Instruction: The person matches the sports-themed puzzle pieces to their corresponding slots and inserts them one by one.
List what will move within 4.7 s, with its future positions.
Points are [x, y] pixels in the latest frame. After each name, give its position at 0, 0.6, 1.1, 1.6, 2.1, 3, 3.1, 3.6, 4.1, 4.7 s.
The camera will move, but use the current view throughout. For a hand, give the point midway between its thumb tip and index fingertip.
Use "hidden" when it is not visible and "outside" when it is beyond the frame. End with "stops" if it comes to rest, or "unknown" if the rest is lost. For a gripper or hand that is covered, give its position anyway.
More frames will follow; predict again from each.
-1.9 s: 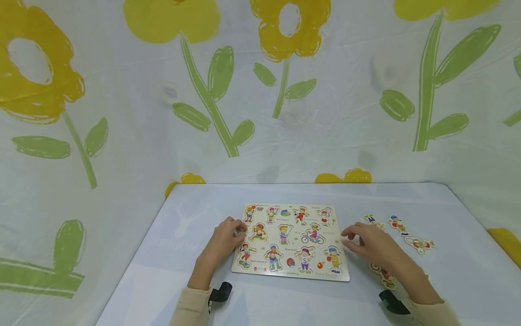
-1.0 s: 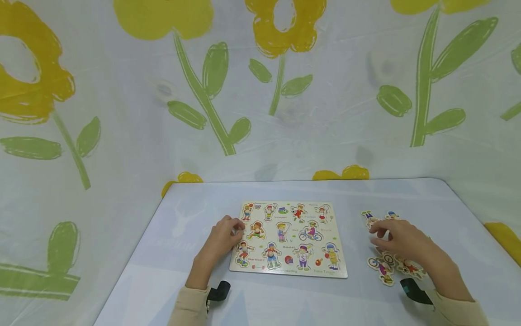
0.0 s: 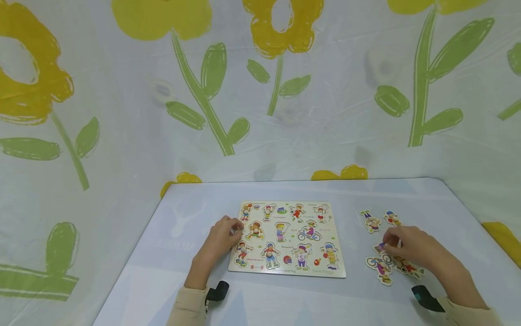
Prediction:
golfer puzzle piece with purple trousers: [383, 247] [383, 247] [382, 245] [382, 244] [380, 243] [338, 238] [332, 238] [305, 239] [288, 235] [281, 233]
right hand: [384, 249] [383, 249] [382, 247] [381, 246] [379, 246] [337, 240] [331, 241] [304, 240] [285, 237] [277, 235]

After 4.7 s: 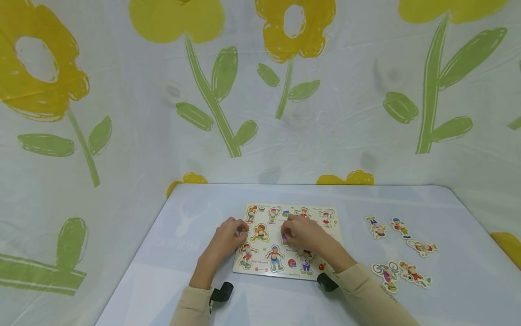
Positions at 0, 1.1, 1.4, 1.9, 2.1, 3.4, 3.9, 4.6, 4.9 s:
right hand: [282, 238] [283, 237] [287, 238] [307, 240] [315, 236] [366, 227] [373, 228] stops

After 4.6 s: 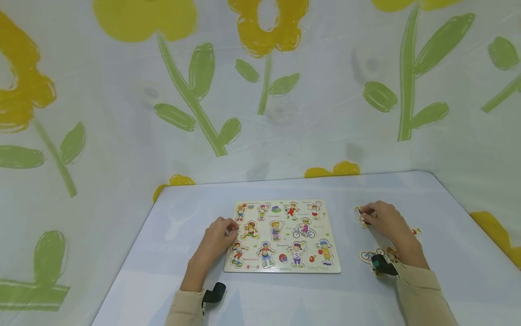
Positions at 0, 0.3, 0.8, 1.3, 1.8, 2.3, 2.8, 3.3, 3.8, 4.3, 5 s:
baseball player puzzle piece: [363, 216] [362, 217] [360, 216] [360, 217] [360, 221] [349, 223] [326, 233] [306, 247] [298, 254] stops
right hand: [362, 216] [361, 217] [359, 221] [360, 224] [357, 225] [345, 226] [322, 237] [303, 250] [296, 256] stops

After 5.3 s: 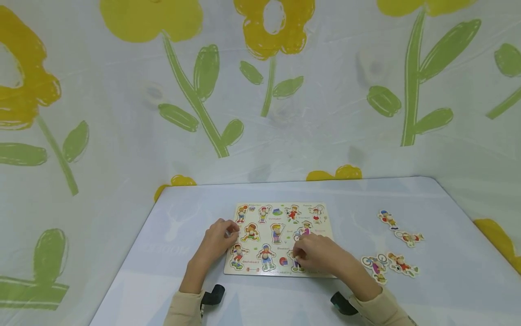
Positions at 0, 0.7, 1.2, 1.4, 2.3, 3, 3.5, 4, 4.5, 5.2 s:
cyclist puzzle piece: [376, 267] [376, 267] [376, 267] [379, 266] [380, 262] [380, 262] [379, 263] [370, 259] [339, 244] [306, 234]
right hand: [295, 261] [343, 266] [374, 272] [378, 271] [376, 267] [376, 267] [376, 268] [366, 263] [336, 248] [305, 238]

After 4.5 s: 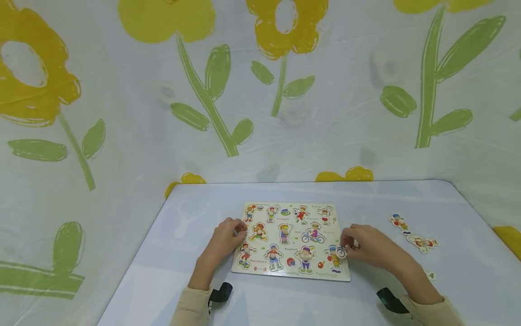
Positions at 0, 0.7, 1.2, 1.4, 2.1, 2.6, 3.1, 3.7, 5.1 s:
cyclist puzzle piece: [348, 247] [314, 235] stops
right hand: [344, 251] [313, 240] [309, 237] [308, 237] [309, 240] [309, 242] [313, 244] [324, 250] [412, 274]

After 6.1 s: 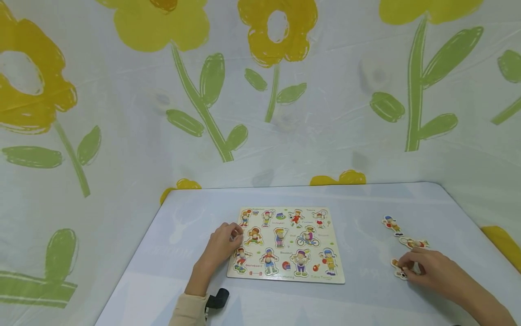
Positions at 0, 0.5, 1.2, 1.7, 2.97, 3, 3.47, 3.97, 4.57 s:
soccer player puzzle piece in red: [407, 270] [395, 262] [366, 244] [341, 232] [301, 218] [301, 218] [298, 217] stops
right hand: [403, 274] [392, 266] [362, 246] [338, 235] [302, 220] [302, 220] [297, 219] stops

